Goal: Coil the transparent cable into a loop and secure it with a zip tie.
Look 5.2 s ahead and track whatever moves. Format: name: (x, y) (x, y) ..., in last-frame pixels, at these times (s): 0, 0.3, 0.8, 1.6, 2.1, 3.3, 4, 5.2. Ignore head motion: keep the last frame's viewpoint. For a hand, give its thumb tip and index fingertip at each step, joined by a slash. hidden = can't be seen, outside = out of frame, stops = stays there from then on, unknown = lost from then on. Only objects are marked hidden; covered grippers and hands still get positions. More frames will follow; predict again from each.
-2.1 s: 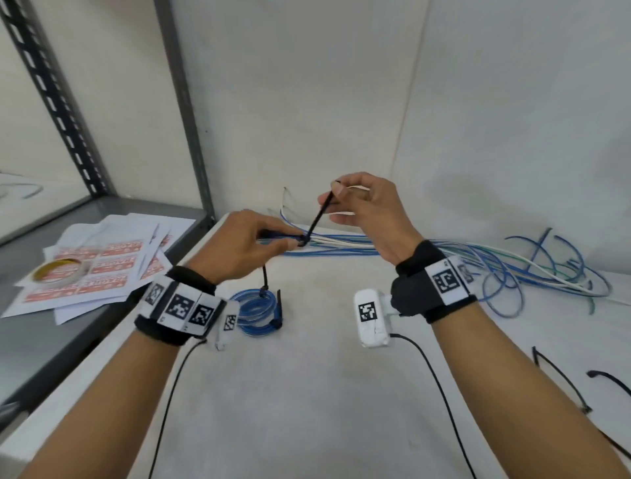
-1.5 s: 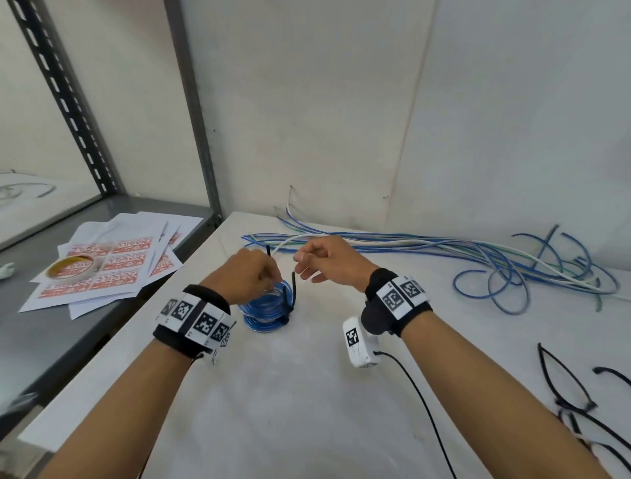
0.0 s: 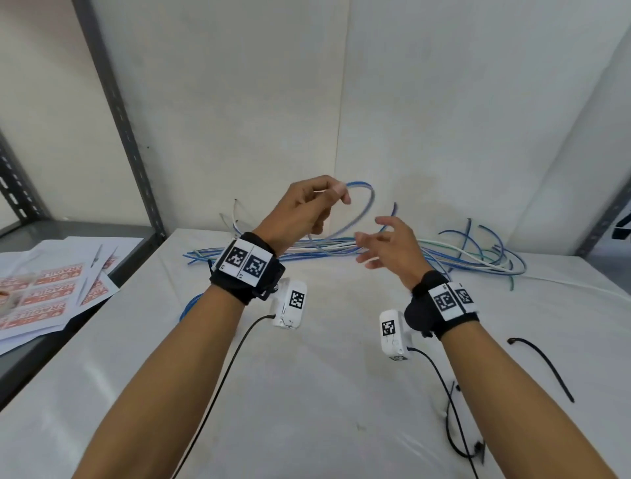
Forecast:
transparent cable: (357, 209) (334, 231) (336, 238) (305, 241) (301, 251) (319, 279) (315, 275) (319, 281)
left hand: (336, 183)/(341, 202) (324, 189)/(332, 207) (316, 220)/(312, 240) (276, 220)/(276, 237) (280, 221)/(295, 231) (320, 250)/(311, 272) (312, 245)/(313, 266) (320, 248)/(312, 274)
right hand: (360, 237)/(371, 226) (352, 234)/(370, 239) (388, 197)/(379, 218) (323, 243)/(323, 241) (335, 248)/(321, 242) (323, 261)/(327, 260) (324, 257)/(325, 258) (330, 263)/(333, 272)

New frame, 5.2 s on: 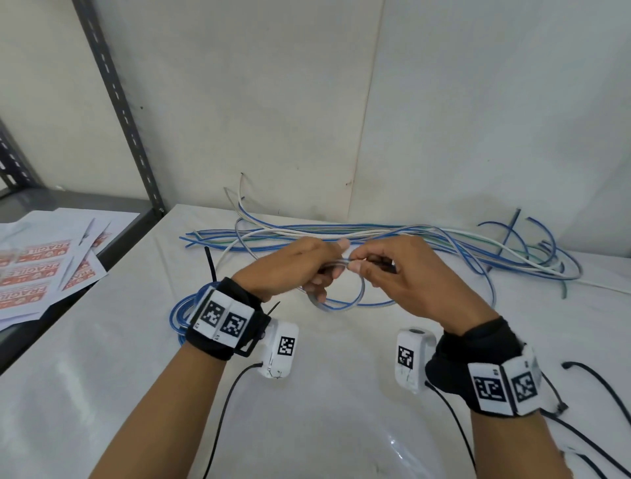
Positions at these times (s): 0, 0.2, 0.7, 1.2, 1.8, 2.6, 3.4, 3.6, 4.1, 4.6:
transparent cable: (338, 284) (332, 268) (331, 247) (334, 248) (333, 228) (337, 233) (337, 238) (342, 258) (343, 259) (333, 244)
left hand: (342, 243)/(330, 276) (338, 223)/(317, 251) (317, 198)/(312, 235) (322, 205)/(307, 234) (300, 188)/(301, 215) (310, 192)/(318, 224) (323, 199)/(330, 233) (334, 225)/(336, 237) (333, 240)/(334, 243) (318, 222)/(324, 225)
right hand: (354, 263)/(357, 274) (354, 248)/(349, 252) (350, 233)/(348, 250) (358, 237)/(353, 245) (346, 232)/(348, 222) (365, 220)/(353, 217) (361, 226)/(350, 228) (364, 236)/(354, 236) (370, 223)/(363, 224) (360, 229)/(352, 219)

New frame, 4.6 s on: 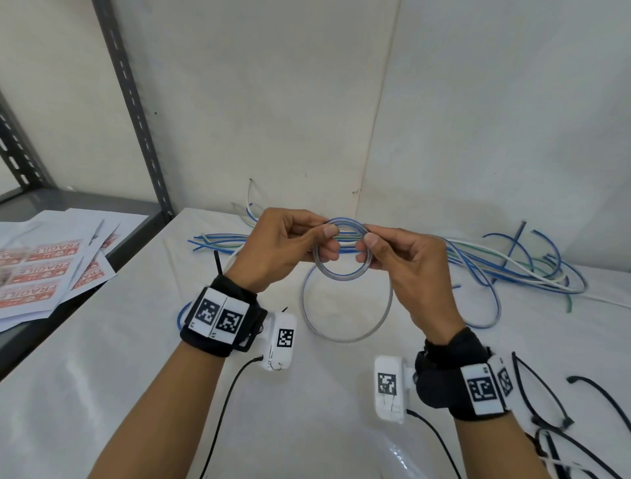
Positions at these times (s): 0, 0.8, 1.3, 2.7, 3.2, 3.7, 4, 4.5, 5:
transparent cable: (342, 252) (328, 233) (341, 249) (327, 224) (339, 255) (339, 230) (350, 241) (332, 238) (345, 242)
left hand: (329, 230)/(334, 233) (308, 188)/(291, 219) (322, 200)/(333, 244) (297, 182)/(298, 215) (326, 202)/(332, 240) (310, 192)/(314, 224) (331, 195)/(340, 225) (317, 194)/(315, 231) (328, 198)/(338, 240)
right hand: (370, 238)/(362, 228) (365, 238)/(355, 228) (371, 240)/(365, 239) (365, 236)/(356, 223) (367, 239)/(357, 251) (369, 230)/(356, 224) (382, 228)/(368, 232) (372, 233)/(358, 224) (374, 230)/(361, 235)

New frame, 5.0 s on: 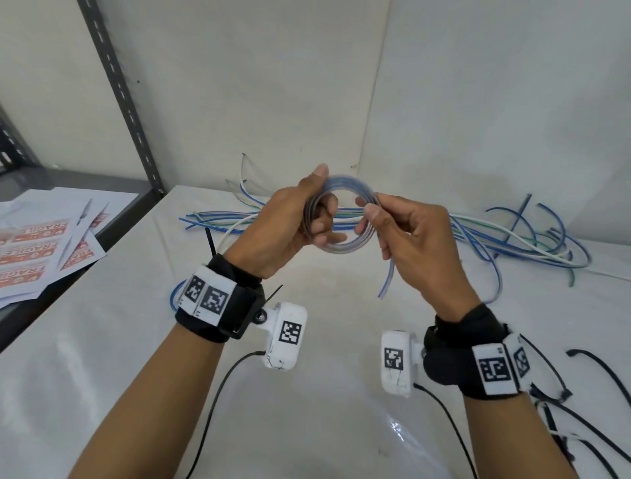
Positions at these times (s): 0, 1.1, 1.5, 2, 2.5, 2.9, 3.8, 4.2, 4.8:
transparent cable: (341, 214) (350, 214) (345, 226) (340, 201) (349, 227) (350, 235) (347, 250) (355, 233) (344, 233)
left hand: (323, 168)/(333, 213) (335, 174)/(340, 212) (335, 181)/(327, 216) (304, 158)/(316, 195) (341, 189)/(334, 221) (343, 195)/(349, 224) (348, 224)/(350, 232) (338, 234)/(343, 226) (331, 224)/(335, 218)
right hand: (372, 202)/(358, 207) (378, 201)/(363, 203) (382, 206)/(368, 189) (366, 200)/(378, 196) (368, 208)/(370, 191) (371, 232)/(366, 196) (365, 242)/(376, 233) (379, 224)/(389, 216) (366, 235)/(375, 215)

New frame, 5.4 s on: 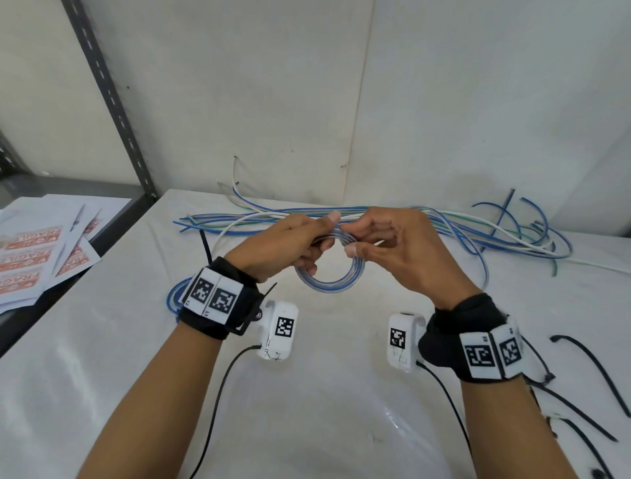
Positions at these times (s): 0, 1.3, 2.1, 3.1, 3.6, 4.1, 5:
transparent cable: (330, 260) (397, 319) (388, 297) (330, 235) (334, 236) (351, 229) (329, 247)
black zip tie: (536, 355) (511, 353) (497, 334) (384, 270) (387, 271) (396, 272) (377, 278)
left hand: (337, 211)/(325, 251) (399, 271)/(392, 300) (379, 249)/(372, 276) (310, 207)/(307, 224) (311, 200)/(317, 224) (306, 194)/(341, 220) (307, 197)/(326, 224)
right hand: (347, 250)/(347, 235) (503, 329)/(524, 318) (486, 313)/(501, 311) (363, 233)/(359, 226) (355, 247)/(357, 231) (369, 238)/(368, 232) (344, 258)/(347, 253)

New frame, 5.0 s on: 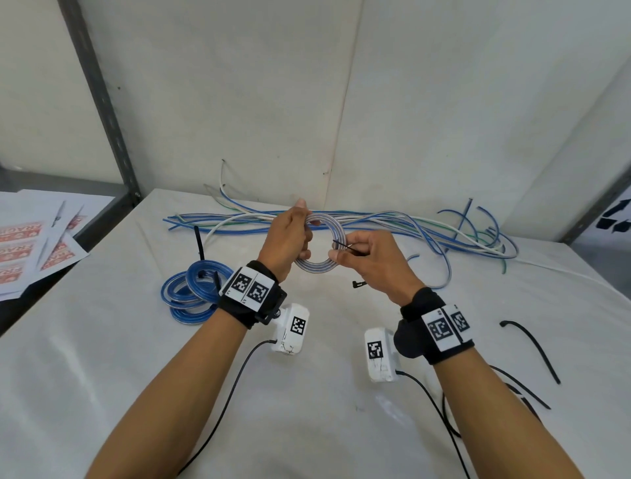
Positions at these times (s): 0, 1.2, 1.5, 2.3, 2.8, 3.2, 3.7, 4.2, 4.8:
transparent cable: (317, 243) (334, 228) (336, 233) (322, 263) (320, 262) (325, 256) (329, 251) (329, 249) (330, 257)
black zip tie: (364, 262) (377, 250) (384, 247) (363, 246) (362, 247) (370, 244) (377, 242) (378, 240) (371, 236)
left hand: (299, 198)/(315, 222) (242, 177)/(260, 199) (245, 181)/(259, 200) (330, 206)/(342, 237) (327, 209)/(329, 222) (329, 215)/(332, 234) (329, 235)/(333, 242) (325, 229)/(330, 236) (329, 238)/(330, 246)
right hand: (330, 252)/(333, 249) (351, 239)/(355, 212) (354, 246)/(357, 215) (337, 258)/(340, 225) (333, 256)/(331, 209) (342, 247)/(337, 223) (350, 243)/(346, 219) (347, 252)/(346, 213) (343, 238)/(343, 230)

